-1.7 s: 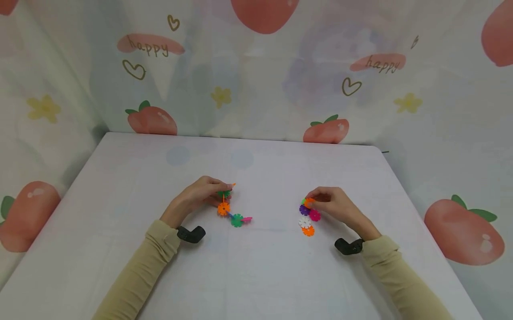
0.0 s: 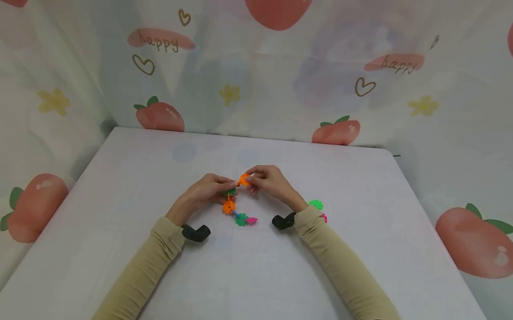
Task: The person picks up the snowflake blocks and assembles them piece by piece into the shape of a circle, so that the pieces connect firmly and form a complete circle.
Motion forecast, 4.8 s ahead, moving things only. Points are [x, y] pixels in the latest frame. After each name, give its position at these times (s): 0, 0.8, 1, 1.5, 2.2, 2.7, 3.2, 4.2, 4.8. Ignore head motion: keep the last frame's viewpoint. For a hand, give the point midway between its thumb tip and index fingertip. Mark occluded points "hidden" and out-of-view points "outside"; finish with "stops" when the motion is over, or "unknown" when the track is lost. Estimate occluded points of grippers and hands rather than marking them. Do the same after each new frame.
multicolored snowflake block chain: [229, 206] [232, 207] [233, 208] [235, 207] [235, 208] [235, 210] [235, 211] stops
orange snowflake block: [244, 180] [245, 179] [246, 179] [241, 178] [240, 178] [238, 180] [238, 180] [239, 182] [235, 185]
purple snowflake block: [312, 212] [312, 212] [312, 212] [312, 212] [311, 212] [299, 201] [271, 183] [247, 180] [243, 178]
right hand: [256, 178] [255, 177] [259, 175] [298, 195] [320, 212] [307, 199] [280, 185] [257, 180] [266, 179]

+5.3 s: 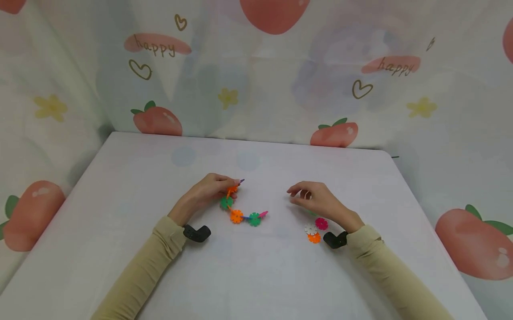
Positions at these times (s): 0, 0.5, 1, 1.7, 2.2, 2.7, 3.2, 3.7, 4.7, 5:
orange snowflake block: [232, 189] [232, 190] [231, 190] [231, 191] [232, 191] [232, 191] [232, 192] [231, 193] [223, 193] [223, 192]
purple snowflake block: [241, 181] [241, 181] [240, 182] [239, 182] [239, 183] [239, 183] [240, 184] [239, 184] [227, 186] [227, 185]
light green snowflake block: hidden [313, 208] [314, 207] [284, 193] [262, 183] [247, 179] [247, 181] [244, 180] [232, 179] [231, 179]
left hand: [249, 185] [248, 186] [248, 186] [248, 186] [249, 185] [248, 185] [249, 185] [249, 184] [239, 179] [238, 180]
right hand: [298, 197] [320, 207] [322, 207] [293, 194] [271, 183] [257, 177] [256, 178] [259, 175] [316, 198] [325, 206]

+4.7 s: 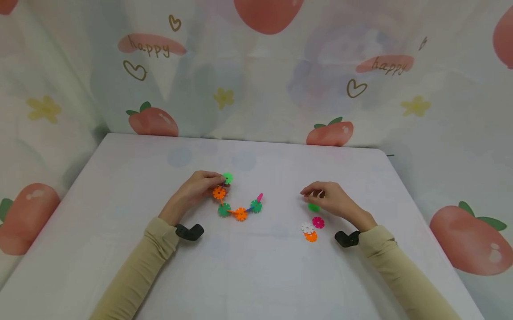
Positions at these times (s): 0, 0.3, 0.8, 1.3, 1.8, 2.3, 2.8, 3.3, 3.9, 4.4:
light green snowflake block: [313, 207] [313, 205] [311, 204] [286, 191] [259, 181] [240, 177] [236, 178] stops
right hand: [312, 197] [321, 205] [320, 203] [294, 188] [270, 182] [251, 178] [247, 178] [245, 179] [250, 178] [293, 192]

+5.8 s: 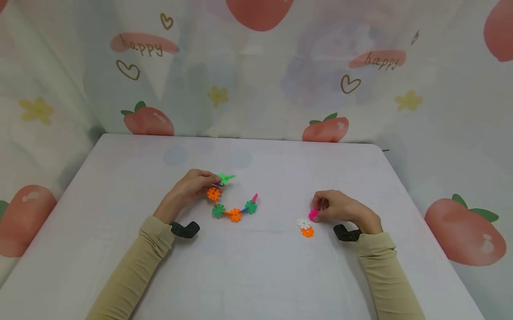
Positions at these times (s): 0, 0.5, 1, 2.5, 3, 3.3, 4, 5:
multicolored snowflake block chain: [235, 215] [236, 215] [235, 216] [234, 217] [234, 216] [234, 216] [234, 215] [248, 214]
orange snowflake block: [214, 194] [214, 194] [212, 196] [211, 197] [210, 197] [209, 197] [209, 198] [219, 205]
purple snowflake block: [218, 186] [218, 187] [216, 189] hidden hidden hidden hidden [219, 197]
light green snowflake block: [223, 179] [223, 180] [222, 181] [219, 184] [217, 181] [215, 182] [214, 183] [218, 188]
light green snowflake block: [231, 177] [231, 177] [227, 178] [225, 179] [222, 176] [221, 177] [220, 178] [224, 182]
pink snowflake block: [313, 214] [294, 194] [265, 180] [233, 175] [229, 173] stops
white snowflake block: [304, 223] [304, 223] [304, 223] [304, 223] [304, 223] [304, 223] [302, 225] [279, 194]
right hand: [322, 214] [304, 193] [276, 180] [244, 171] [263, 179] [281, 189] [308, 218] [288, 192]

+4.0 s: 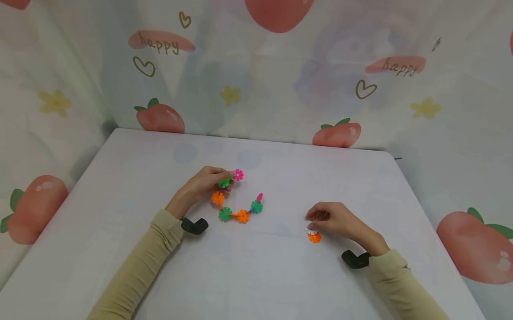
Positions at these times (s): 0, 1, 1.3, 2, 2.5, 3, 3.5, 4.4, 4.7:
multicolored snowflake block chain: [243, 216] [257, 215] [258, 218] [259, 219] [259, 219] [261, 216] [257, 213] stops
orange snowflake block: [218, 198] [228, 205] [228, 210] [229, 212] [229, 212] [230, 211] [227, 213] stops
light green snowflake block: [224, 183] [228, 189] [228, 191] [228, 193] [228, 193] [228, 193] [221, 195] stops
light green snowflake block: [230, 179] [233, 182] [234, 186] [235, 187] [234, 186] [233, 185] [225, 188] stops
pink snowflake block: [238, 175] [238, 177] [239, 180] [240, 182] [240, 181] [237, 180] [230, 183] stops
white snowflake block: [311, 229] [288, 197] [274, 184] [253, 180] [248, 178] [245, 177] [235, 177] stops
right hand: [317, 223] [298, 196] [282, 186] [263, 180] [257, 180] [265, 175] [296, 196] [327, 237] [325, 239]

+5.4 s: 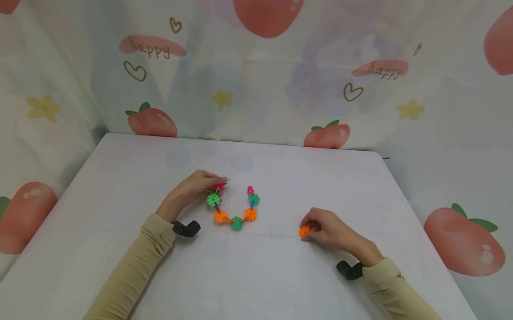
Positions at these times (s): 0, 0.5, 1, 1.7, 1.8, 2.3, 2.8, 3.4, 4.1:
multicolored snowflake block chain: [250, 214] [250, 216] [251, 216] [250, 217] [251, 217] [252, 218] [250, 217] [256, 206] [257, 205]
orange snowflake block: [220, 216] [220, 218] [220, 218] [219, 219] [220, 219] [221, 220] [221, 218] [229, 218] [231, 219]
orange snowflake block: [305, 231] [281, 203] [255, 182] [238, 179] stops
right hand: [310, 231] [289, 203] [265, 181] [248, 177] [248, 177] [245, 178] [259, 193] [258, 185] [257, 185]

